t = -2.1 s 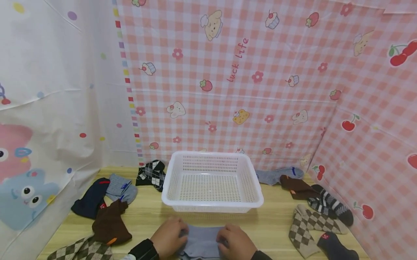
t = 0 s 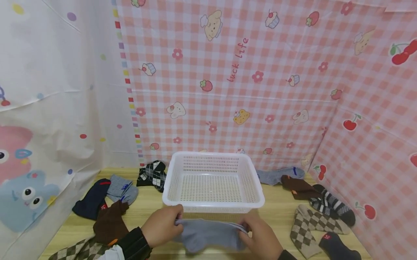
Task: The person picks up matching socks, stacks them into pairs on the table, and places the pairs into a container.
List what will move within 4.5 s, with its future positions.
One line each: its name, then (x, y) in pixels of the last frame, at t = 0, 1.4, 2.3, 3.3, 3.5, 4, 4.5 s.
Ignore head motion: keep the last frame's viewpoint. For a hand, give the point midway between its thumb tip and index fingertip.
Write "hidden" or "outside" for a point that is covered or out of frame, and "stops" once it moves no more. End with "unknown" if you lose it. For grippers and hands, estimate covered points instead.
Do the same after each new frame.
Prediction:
pair of gray-lilac socks: (208, 235) (213, 163) (213, 175) (212, 178) (212, 179) (212, 178) (209, 179)
left hand: (179, 219) (192, 150) (192, 166) (200, 175) stops
right hand: (235, 224) (233, 152) (230, 164) (220, 176) stops

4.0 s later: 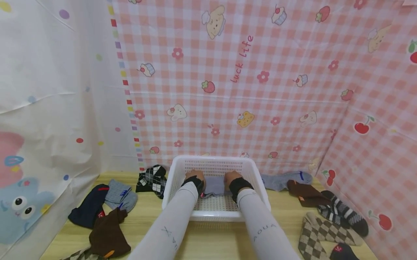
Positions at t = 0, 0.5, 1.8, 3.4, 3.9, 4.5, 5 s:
left hand: (201, 179) (200, 179) (140, 176) unknown
right hand: (224, 183) (224, 183) (225, 165) (223, 231) (225, 232) (225, 235) (222, 238)

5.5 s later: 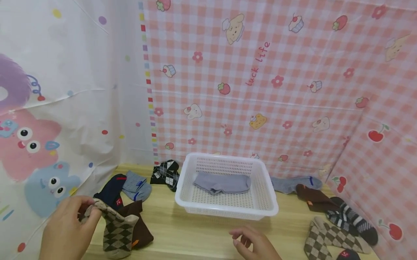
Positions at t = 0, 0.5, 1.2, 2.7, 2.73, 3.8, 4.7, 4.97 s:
beige and brown argyle sock: (117, 228) (141, 221) (189, 222) (209, 236) (209, 236) (209, 250) stops
left hand: (98, 203) (129, 192) (177, 192) (185, 215) (185, 216) (188, 236) stops
right hand: (229, 232) (226, 235) (212, 237) (235, 229) (235, 229) (227, 249) stops

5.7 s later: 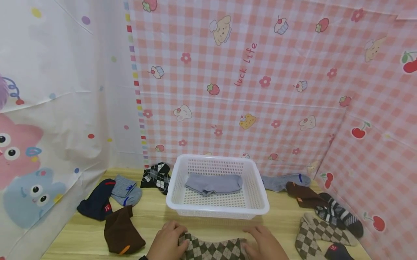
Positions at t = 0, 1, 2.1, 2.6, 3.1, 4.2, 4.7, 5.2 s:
beige and brown argyle sock: (212, 251) (212, 249) (214, 251) (214, 252) (213, 252) (192, 254) stops
beige and brown argyle sock: (313, 230) (313, 230) (314, 220) (310, 216) (293, 215) (226, 234) (212, 250) (205, 237)
left hand: (189, 233) (191, 232) (192, 232) (192, 230) (192, 228) (203, 209) (214, 223) (203, 218)

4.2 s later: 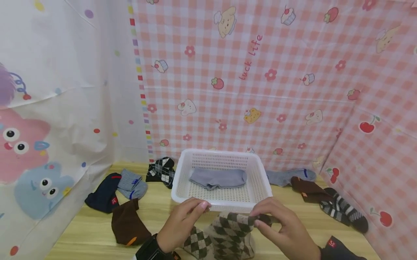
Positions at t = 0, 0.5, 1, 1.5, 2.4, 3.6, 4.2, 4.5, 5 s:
beige and brown argyle sock: (231, 228) (218, 243) (211, 230) (203, 227) (200, 230) (167, 214) (181, 211) (191, 210) (207, 231)
left hand: (208, 203) (219, 217) (208, 212) (206, 205) (201, 200) (151, 172) (153, 169) (161, 175) (173, 202)
right hand: (250, 213) (225, 228) (219, 223) (224, 200) (200, 222) (195, 238) (217, 213) (230, 206) (242, 213)

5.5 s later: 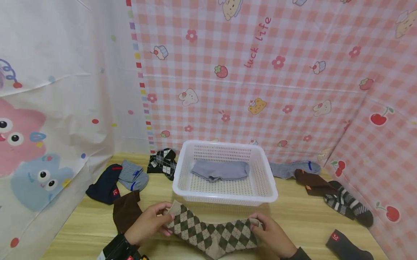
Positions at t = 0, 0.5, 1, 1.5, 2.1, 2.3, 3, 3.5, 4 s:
left hand: (177, 208) (174, 209) (174, 205) (182, 206) (202, 228) (197, 227) (186, 223) (188, 209) (187, 219)
right hand: (244, 219) (244, 223) (246, 224) (239, 217) (214, 234) (220, 235) (237, 233) (242, 219) (244, 227)

